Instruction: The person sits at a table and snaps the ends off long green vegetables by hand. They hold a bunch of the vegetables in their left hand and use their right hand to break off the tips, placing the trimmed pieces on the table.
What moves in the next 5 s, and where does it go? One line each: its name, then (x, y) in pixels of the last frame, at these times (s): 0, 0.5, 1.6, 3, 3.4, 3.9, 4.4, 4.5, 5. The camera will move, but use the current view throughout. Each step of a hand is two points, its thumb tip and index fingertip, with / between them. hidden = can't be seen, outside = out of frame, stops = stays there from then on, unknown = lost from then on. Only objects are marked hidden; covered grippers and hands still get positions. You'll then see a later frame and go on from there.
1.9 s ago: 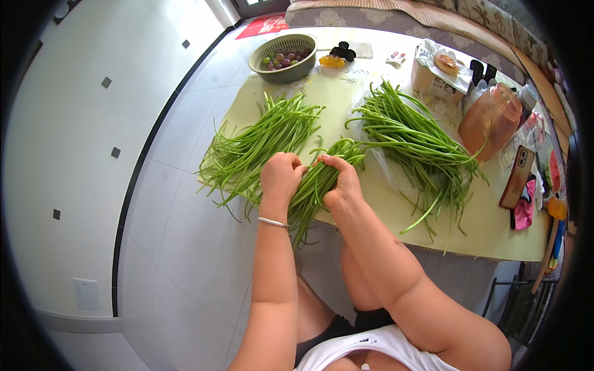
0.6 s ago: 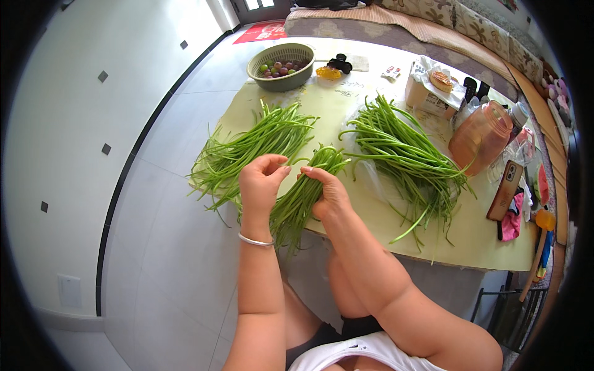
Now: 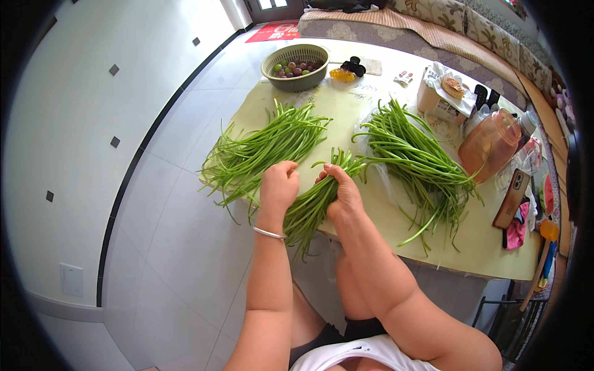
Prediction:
left hand: (295, 170)/(295, 166) (296, 169)/(296, 157) (299, 170)/(295, 162) (307, 174)/(306, 167) (303, 182)/(304, 176) (311, 180)/(314, 174) (294, 177)/(287, 165) (295, 176)/(289, 164) (293, 171)/(288, 172)

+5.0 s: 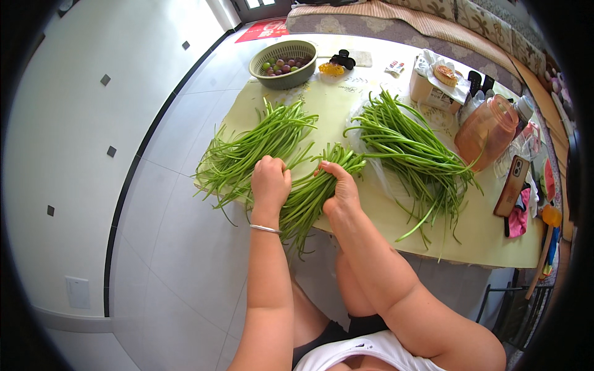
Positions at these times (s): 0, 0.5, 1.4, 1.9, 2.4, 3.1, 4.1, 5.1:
left hand: (287, 170)/(281, 170) (304, 170)/(302, 166) (287, 161)/(285, 161) (281, 164)/(279, 162) (288, 165)/(291, 164) (275, 182)/(275, 178) (278, 165)/(276, 158) (286, 171)/(283, 161)
right hand: (324, 162)/(324, 163) (322, 159)/(320, 160) (345, 153)/(341, 149) (329, 159)/(327, 159) (324, 160)/(318, 159) (324, 159)/(320, 158) (325, 160)/(321, 160) (348, 160)/(344, 158)

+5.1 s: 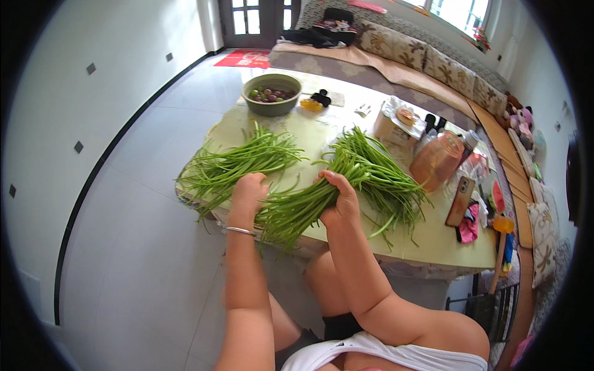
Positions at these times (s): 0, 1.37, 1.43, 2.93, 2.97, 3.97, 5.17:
large bunch of green stalks: (311, 199) (386, 158) (381, 159) hidden hidden hidden hidden
thin translucent plastic bag: hidden (351, 193) (347, 193) (340, 171) (337, 172) (337, 145) (337, 145)
left hand: (267, 186)/(263, 177) (333, 184)/(333, 182) (328, 181)/(329, 180) (313, 168)/(332, 149) (310, 166)/(327, 150) (300, 184)/(296, 181) (266, 183)/(265, 177)
right hand: (330, 173)/(327, 172) (370, 132)/(374, 131) (363, 136)/(369, 135) (335, 184)/(339, 164) (334, 183)/(340, 165) (379, 140)/(376, 135) (302, 184)/(296, 183)

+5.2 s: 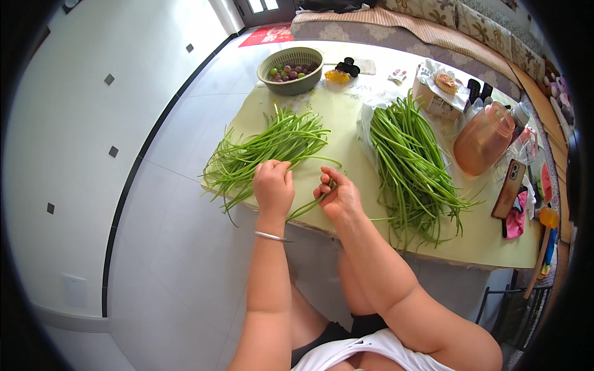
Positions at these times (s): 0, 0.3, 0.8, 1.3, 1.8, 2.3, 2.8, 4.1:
small bunch of green stalks: (314, 202) (318, 200) (318, 198) (322, 183) (323, 183) (323, 182) (326, 184) (333, 174)
left hand: (290, 173)/(288, 166) (299, 170)/(297, 159) (294, 167)/(292, 160) (312, 171)/(310, 165) (314, 174)/(310, 172) (310, 170)/(308, 168) (315, 175)/(309, 173) (324, 188)/(324, 173)
right hand: (332, 170)/(324, 169) (332, 170)/(327, 169) (332, 170)/(325, 167) (329, 167)/(327, 162) (335, 165)/(332, 161) (329, 164)/(329, 157) (338, 165)/(337, 160) (344, 158)/(334, 158)

